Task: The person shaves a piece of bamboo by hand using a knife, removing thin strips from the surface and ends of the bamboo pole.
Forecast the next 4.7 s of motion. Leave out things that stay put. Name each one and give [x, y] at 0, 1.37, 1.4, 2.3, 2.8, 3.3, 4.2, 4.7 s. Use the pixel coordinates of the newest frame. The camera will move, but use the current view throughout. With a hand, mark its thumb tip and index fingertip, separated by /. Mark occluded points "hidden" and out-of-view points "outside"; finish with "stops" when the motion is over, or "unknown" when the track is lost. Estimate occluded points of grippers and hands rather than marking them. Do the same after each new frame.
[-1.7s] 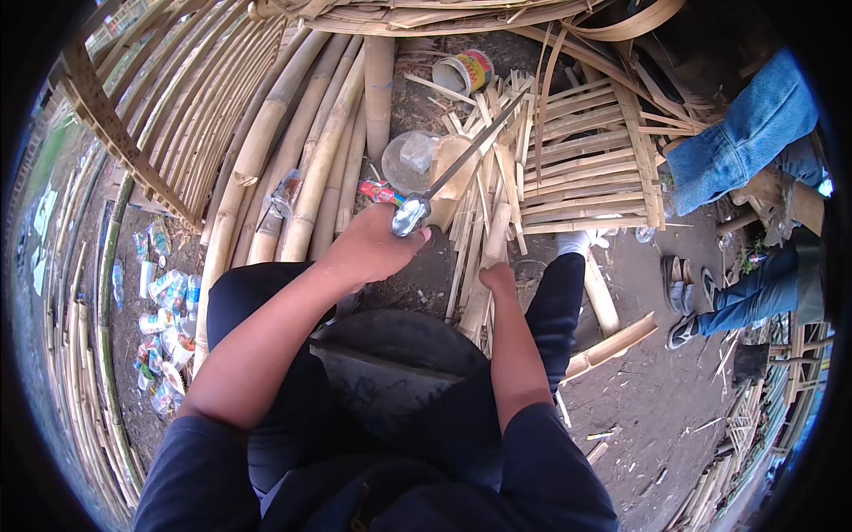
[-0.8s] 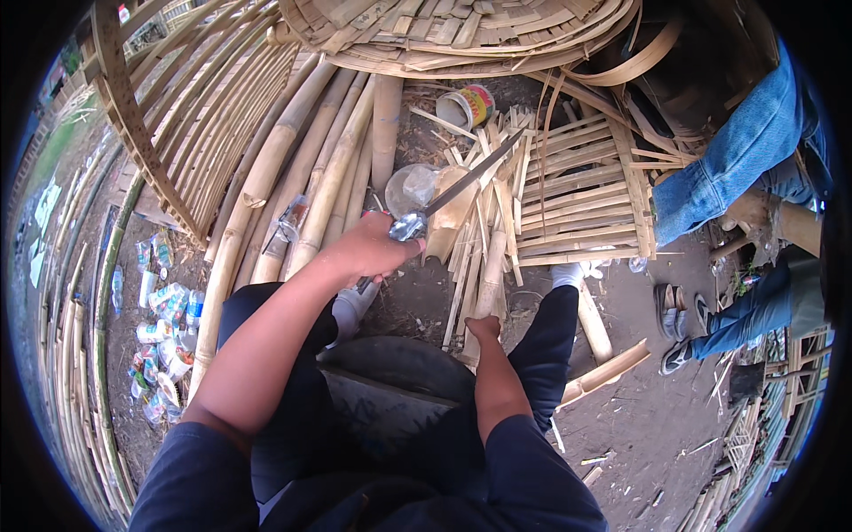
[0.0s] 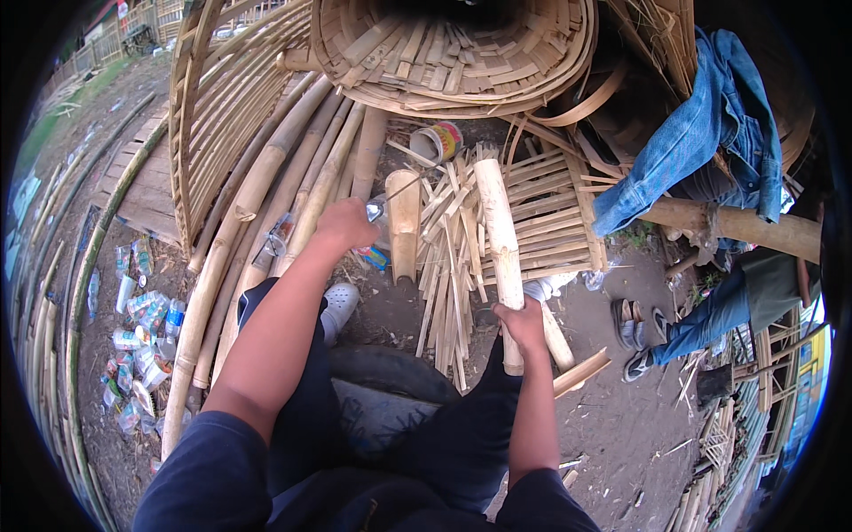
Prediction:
long knife: [389, 197] [407, 227] [407, 226] [399, 233] [414, 231] [404, 245] [399, 256] [394, 262]
round bamboo club: [503, 259] [486, 233] [487, 230] [481, 230] [492, 231] [475, 248] [469, 251] [459, 266]
half-round bamboo section: [403, 223] [411, 233] [411, 233] [406, 234] [415, 235] [412, 237] stops
left hand: [377, 229]/[355, 230] [377, 257]/[366, 262] [376, 257]/[365, 263] [368, 271]/[358, 273] [379, 277]/[366, 267] [373, 285]/[362, 275] [368, 287]/[359, 280] [364, 291]/[352, 282]
right hand: [498, 308]/[500, 305] [494, 288]/[506, 281] [495, 287]/[507, 280] [485, 286]/[498, 283] [492, 280]/[503, 278] [483, 294]/[494, 286] [477, 293]/[487, 287] [453, 311]/[464, 305]

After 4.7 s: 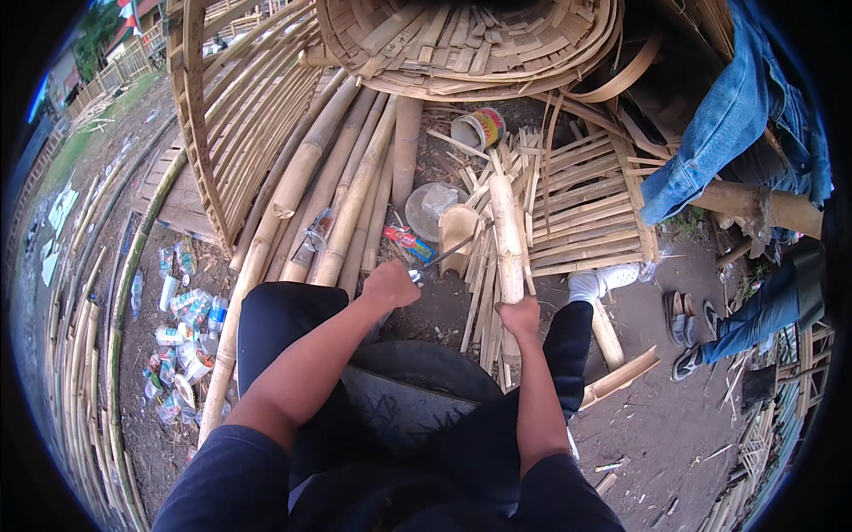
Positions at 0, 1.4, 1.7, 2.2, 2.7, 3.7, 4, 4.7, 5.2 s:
long knife: [441, 257] [446, 261] [452, 264] [441, 268] [428, 261] [439, 275] [433, 289] [424, 303] [420, 312]
round bamboo club: [510, 259] [528, 219] [526, 236] [571, 243] [513, 261] [542, 244] [500, 282] [491, 305] [496, 298]
half-round bamboo section: [457, 235] [454, 234] [469, 233] [456, 228] [445, 227] [460, 226] [462, 236] [458, 233] [387, 266]
thin bamboo strip: hidden hidden hidden hidden [448, 227] [467, 228] [471, 244] [465, 362] [465, 362]
left hand: [409, 287]/[397, 277] [410, 294]/[401, 288] [421, 297]/[412, 289] [415, 297]/[405, 295] [395, 288]/[385, 294] [412, 307]/[403, 308] [411, 317]/[400, 313] [407, 320]/[399, 316] [395, 334]/[388, 329]
right hand: [504, 307]/[515, 301] [529, 273]/[538, 266] [521, 285]/[532, 280] [525, 273]/[534, 264] [510, 305]/[517, 299] [518, 280]/[525, 271] [503, 308]/[509, 301] [497, 328]/[508, 322] [489, 323]/[502, 323]

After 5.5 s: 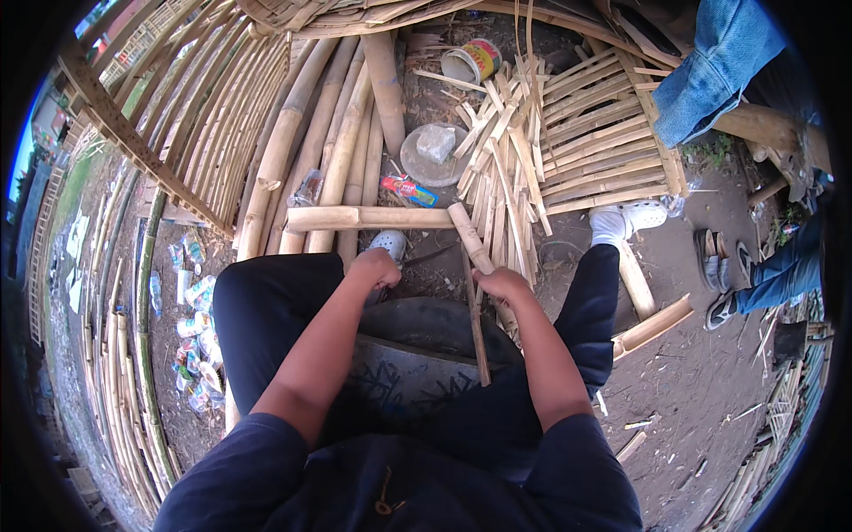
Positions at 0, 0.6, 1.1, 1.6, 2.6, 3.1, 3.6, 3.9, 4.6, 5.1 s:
long knife: [419, 258] [385, 198] [403, 187] [372, 173] [338, 142] [355, 121] [433, 101] [426, 114] [419, 129] [421, 129]
half-round bamboo section: [370, 218] [370, 218] [370, 218] [370, 218] [365, 229] [351, 186] [409, 169] [426, 156] stops
thin bamboo strip: [475, 317] [488, 293] [561, 210] [502, 173] hidden hidden hidden hidden hidden hidden
left hand: [386, 283]/[382, 286] [337, 229]/[321, 225] [360, 208]/[356, 205] [340, 201]/[333, 197] [309, 173]/[311, 163] [342, 143]/[337, 139] [409, 144]/[405, 141] [404, 166]/[399, 173] [414, 181]/[396, 198] [397, 187]/[392, 187]
right hand: [477, 286]/[496, 292] [480, 298]/[492, 302] [540, 185]/[560, 184] [488, 197]/[502, 200] [344, 231]/[345, 231] [390, 174]/[390, 166] [467, 172]/[477, 176] [473, 165]/[482, 167] [467, 183]/[482, 177] [501, 299]/[518, 288]

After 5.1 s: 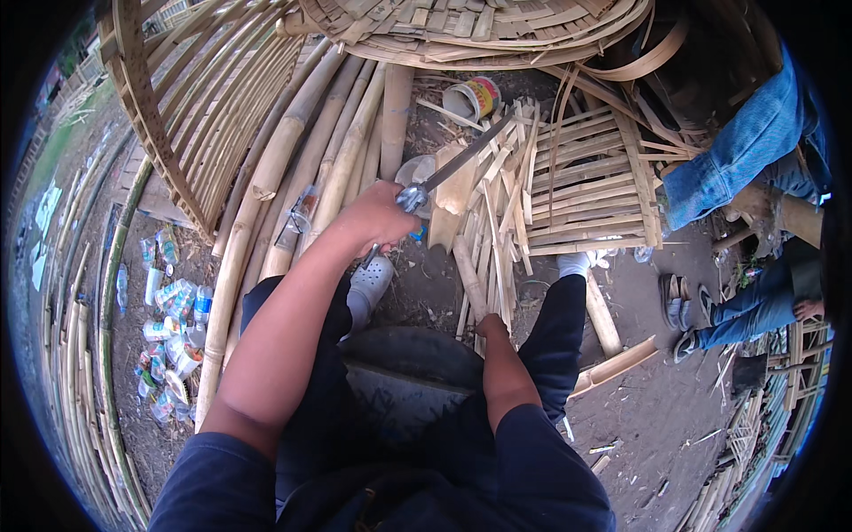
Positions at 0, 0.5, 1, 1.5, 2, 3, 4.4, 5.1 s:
long knife: [446, 170] [444, 169] [435, 161] [435, 160] [454, 174] [447, 184] [434, 225] [438, 213]
round bamboo club: [474, 293] [472, 292] [473, 289] [538, 245] [724, 123] [627, 158] [516, 259] [599, 211]
half-round bamboo section: [450, 193] [461, 192] [455, 194] [447, 199] [448, 209] [447, 215] [448, 220] [447, 212]
left hand: [416, 224]/[410, 221] [403, 220]/[398, 216] [395, 204]/[372, 201] [390, 196]/[376, 191] [401, 219]/[392, 208] [385, 221]/[382, 212] [387, 244]/[382, 234] [390, 253]/[380, 243]
right hand: [476, 330]/[492, 321] [473, 335]/[489, 324] [474, 324]/[480, 321] [531, 299]/[535, 289] [644, 199]/[655, 193] [596, 247]/[607, 239] [518, 312]/[533, 306] [564, 280]/[572, 276]

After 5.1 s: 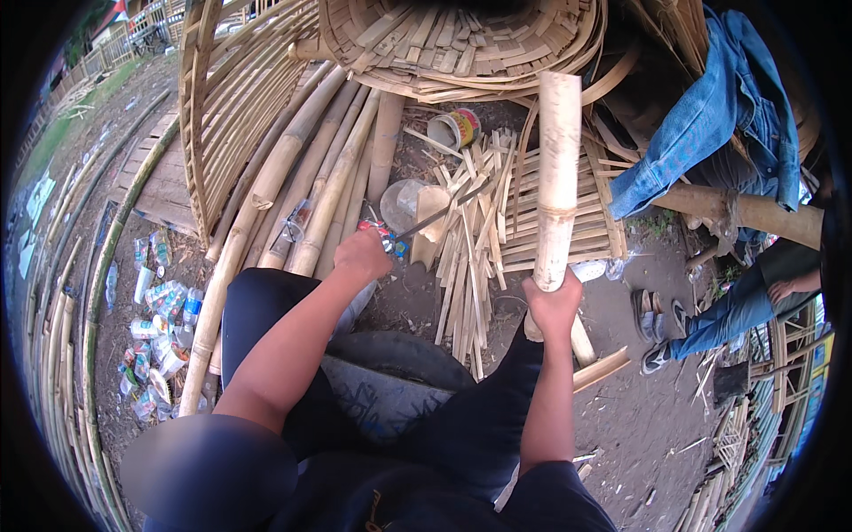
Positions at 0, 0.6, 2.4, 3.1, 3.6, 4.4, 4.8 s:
long knife: [422, 223] [428, 223] [411, 240] [418, 227] [423, 224] [419, 240] [414, 245]
round bamboo club: [555, 210] [658, 233] [471, 247] [478, 247] [590, 229] [493, 229] [477, 253]
left hand: [378, 257]/[369, 248] [383, 259]/[373, 247] [397, 270]/[377, 278] [396, 251]/[372, 245] [376, 248]/[368, 246] [381, 254]/[373, 253] [383, 258]/[376, 255]
right hand: [532, 278]/[539, 275] [572, 270]/[583, 266] [465, 301]/[475, 301] [469, 299]/[477, 302] [513, 278]/[521, 274] [487, 287]/[495, 283] [467, 306]/[475, 305]

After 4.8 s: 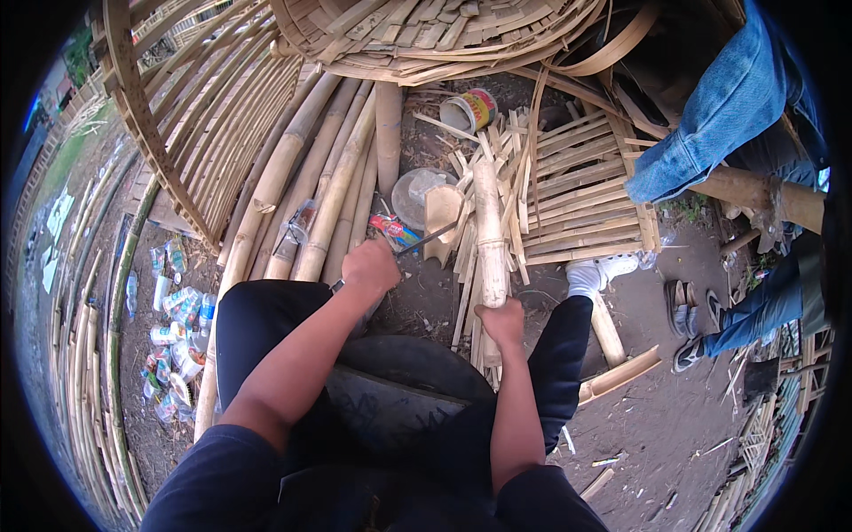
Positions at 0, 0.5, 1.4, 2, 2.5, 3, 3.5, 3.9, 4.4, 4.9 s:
long knife: [418, 245] [423, 242] [422, 254] [417, 264] [422, 253] [421, 255] [404, 291] [400, 303] [401, 301] [413, 302]
round bamboo club: [491, 249] [522, 225] [543, 214] [487, 262] [492, 262] [495, 270] [468, 295] [487, 295] [466, 309] [466, 309]
half-round bamboo section: [442, 221] [439, 222] [442, 222] [442, 229] [447, 210] [443, 208] [426, 211] [377, 295] stops
thin bamboo strip: hidden hidden hidden hidden hidden [460, 218] [438, 220] [422, 336] [418, 334] [465, 334]
left hand: [384, 260]/[378, 257] [383, 267]/[377, 263] [385, 277]/[382, 276] [387, 284]/[381, 280] [396, 279]/[390, 273] [398, 283]/[388, 278] [379, 310]/[372, 303] [372, 314]/[367, 297] [375, 321]/[373, 287] [378, 325]/[376, 296]
right hand: [481, 307]/[491, 305] [503, 291]/[513, 284] [508, 277]/[515, 272] [481, 309]/[490, 308] [486, 307]/[496, 302] [488, 309]/[499, 306] [470, 321]/[481, 319] [472, 312]/[484, 315] [403, 347]/[422, 360] [459, 339]/[479, 350]

